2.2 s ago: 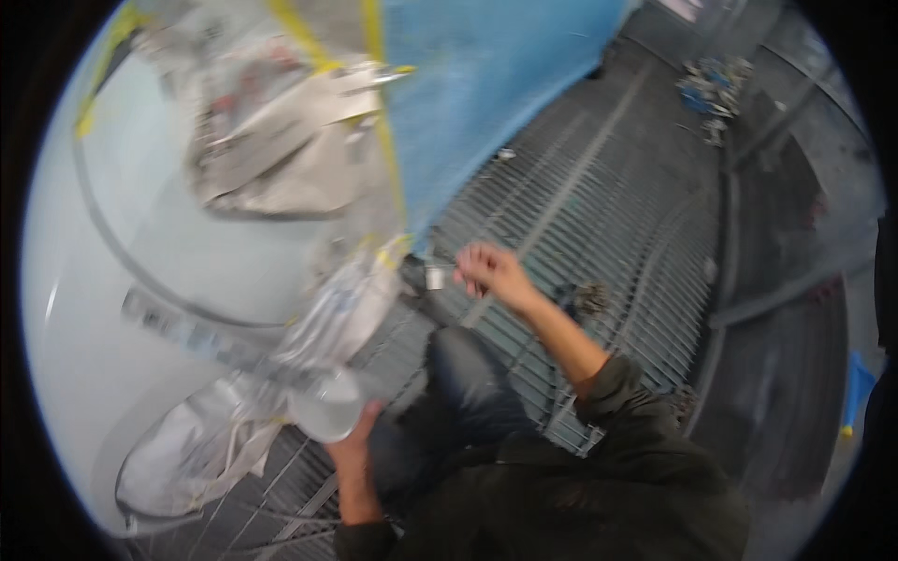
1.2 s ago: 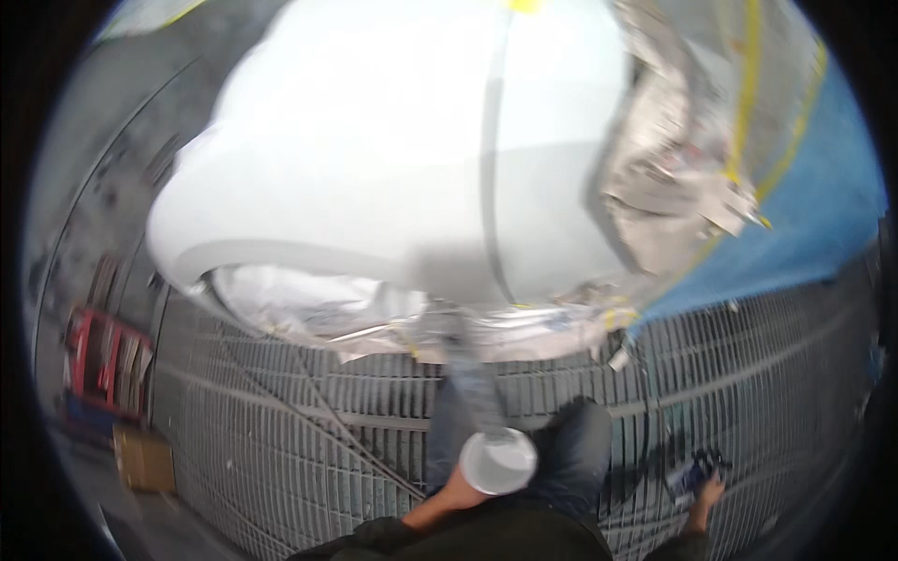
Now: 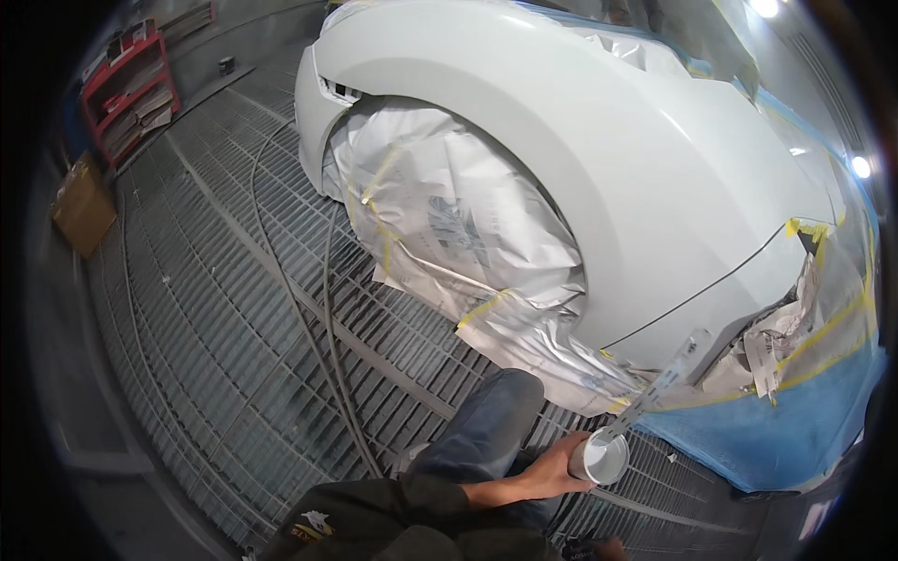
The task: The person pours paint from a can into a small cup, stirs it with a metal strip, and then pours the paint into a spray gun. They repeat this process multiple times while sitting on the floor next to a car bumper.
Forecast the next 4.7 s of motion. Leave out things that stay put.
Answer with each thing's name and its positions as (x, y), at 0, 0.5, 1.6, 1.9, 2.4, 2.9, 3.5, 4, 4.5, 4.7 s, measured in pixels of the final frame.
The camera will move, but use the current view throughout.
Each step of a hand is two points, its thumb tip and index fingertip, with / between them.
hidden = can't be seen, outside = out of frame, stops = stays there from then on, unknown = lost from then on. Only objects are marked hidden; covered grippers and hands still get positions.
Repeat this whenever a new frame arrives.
small white plastic cup: (600, 457) (617, 462) (658, 457) (659, 458) (660, 457) (662, 458) stops
perforated metal stirring strip: (657, 388) (681, 404) (740, 386) stops
paint can with pouring lid: (578, 550) (643, 515) (732, 479) (735, 478) (736, 476) (738, 476) (740, 476) (751, 476) (762, 470) (764, 473)
left hand: (593, 486)/(597, 439) (604, 487)/(607, 437) (644, 481)/(653, 433) (642, 483)/(652, 430) (644, 480)/(655, 431) (647, 481)/(657, 432) stops
right hand: (588, 537)/(591, 534) (659, 536)/(674, 530) (793, 478)/(795, 479) (796, 476)/(798, 477) (799, 471)/(801, 473) (802, 471)/(802, 473) (797, 474)/(805, 472) (779, 512)/(809, 484) (754, 544)/(808, 491) (750, 550)/(808, 494)

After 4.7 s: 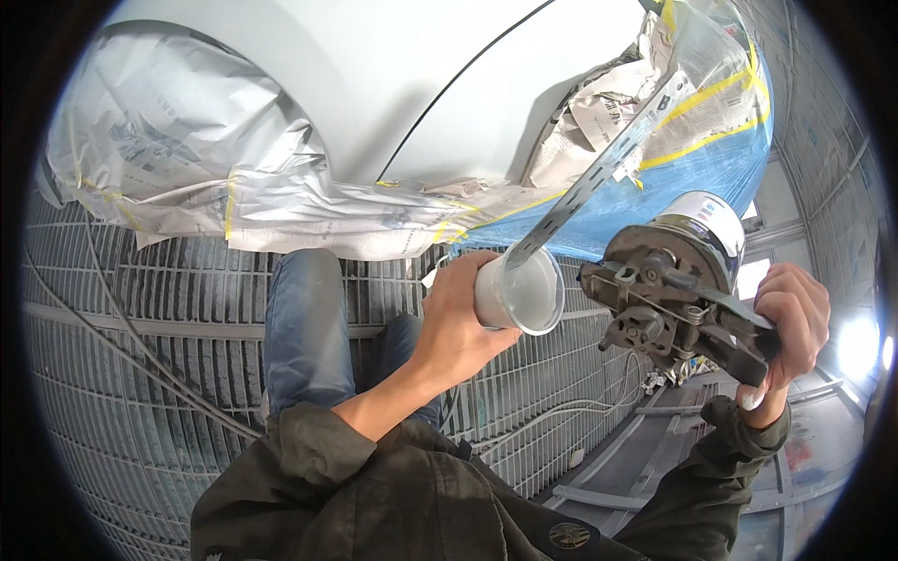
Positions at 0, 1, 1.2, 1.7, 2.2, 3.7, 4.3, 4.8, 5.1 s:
small white plastic cup: (522, 290) (522, 291) (521, 291) (522, 289) (521, 289) (392, 340) (405, 344) (428, 353) (428, 347)
perforated metal stirring strip: (600, 168) (602, 165) (601, 163) (601, 160) (599, 164) (356, 182) (385, 201) (553, 256) (583, 341)
paint can with pouring lid: (672, 275) (664, 275) (663, 276) (663, 271) (662, 266) (507, 377) stops
left hand: (516, 324)/(497, 261) (518, 325)/(497, 260) (519, 324)/(497, 257) (515, 327)/(493, 255) (517, 323)/(496, 258) (424, 374)/(394, 307) (424, 381)/(416, 313) (439, 383)/(424, 319) (442, 378)/(423, 317)
right hand: (722, 423)/(769, 315) (750, 385)/(766, 322) (751, 387)/(765, 320) (714, 434)/(766, 319) (711, 426)/(762, 310) (530, 377)/(516, 378) (546, 315)/(542, 308) (495, 314)/(496, 304) (505, 365)/(496, 340)

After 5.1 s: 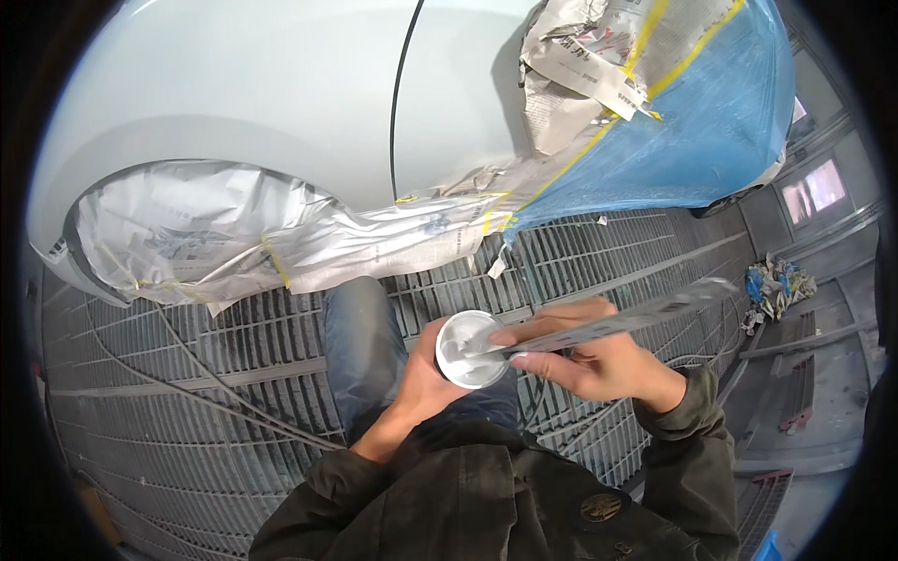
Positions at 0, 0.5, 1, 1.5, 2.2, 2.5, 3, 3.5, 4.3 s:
small white plastic cup: (473, 349) (476, 341) (475, 335) (476, 330) (482, 328) (480, 330) (488, 330) (485, 326) (480, 315)
perforated metal stirring strip: (606, 324) (622, 315) (612, 299) (598, 297) (594, 333) (584, 311) (604, 281) (620, 289) (584, 306)
left hand: (491, 377)/(463, 321) (496, 366)/(463, 311) (491, 354)/(459, 309) (490, 349)/(458, 305) (489, 347)/(458, 303) (490, 346)/(460, 305) (502, 352)/(469, 302) (488, 348)/(468, 295) (492, 338)/(461, 290)
right hand: (520, 365)/(506, 341) (528, 347)/(513, 315) (527, 331)/(520, 311) (526, 330)/(517, 301) (516, 352)/(503, 324) (515, 340)/(505, 299) (532, 304)/(535, 287) (532, 318)/(523, 298) (519, 327)/(509, 306)

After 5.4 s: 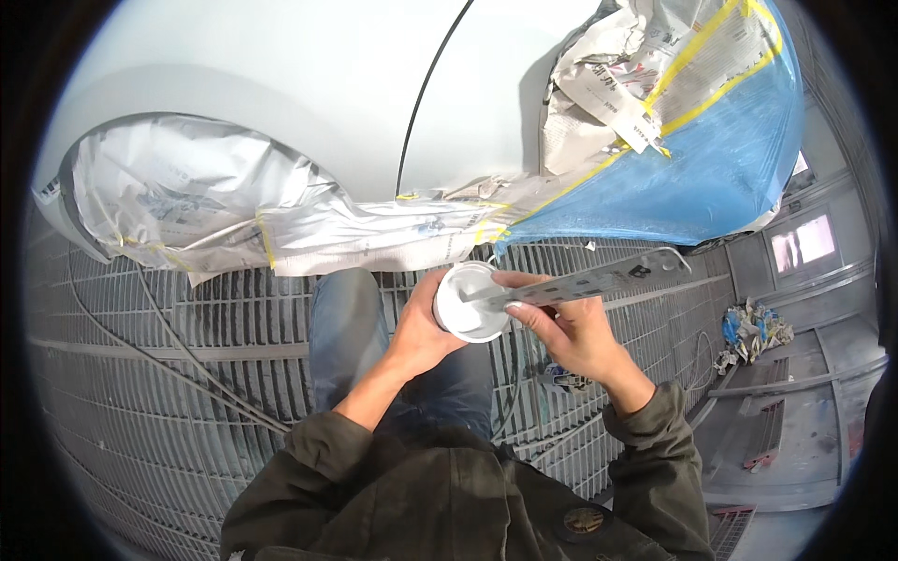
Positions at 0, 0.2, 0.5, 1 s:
small white plastic cup: (473, 302) (472, 276) (482, 213) (487, 113)
perforated metal stirring strip: (578, 283) (608, 234) (592, 125) (588, 7)
left hand: (480, 330)/(460, 275) (479, 308)/(457, 251) (499, 254)/(469, 193) (515, 150)/(473, 105)
right hand: (517, 306)/(509, 290) (537, 271)/(528, 252) (549, 167)/(548, 178) (569, 25)/(566, 39)

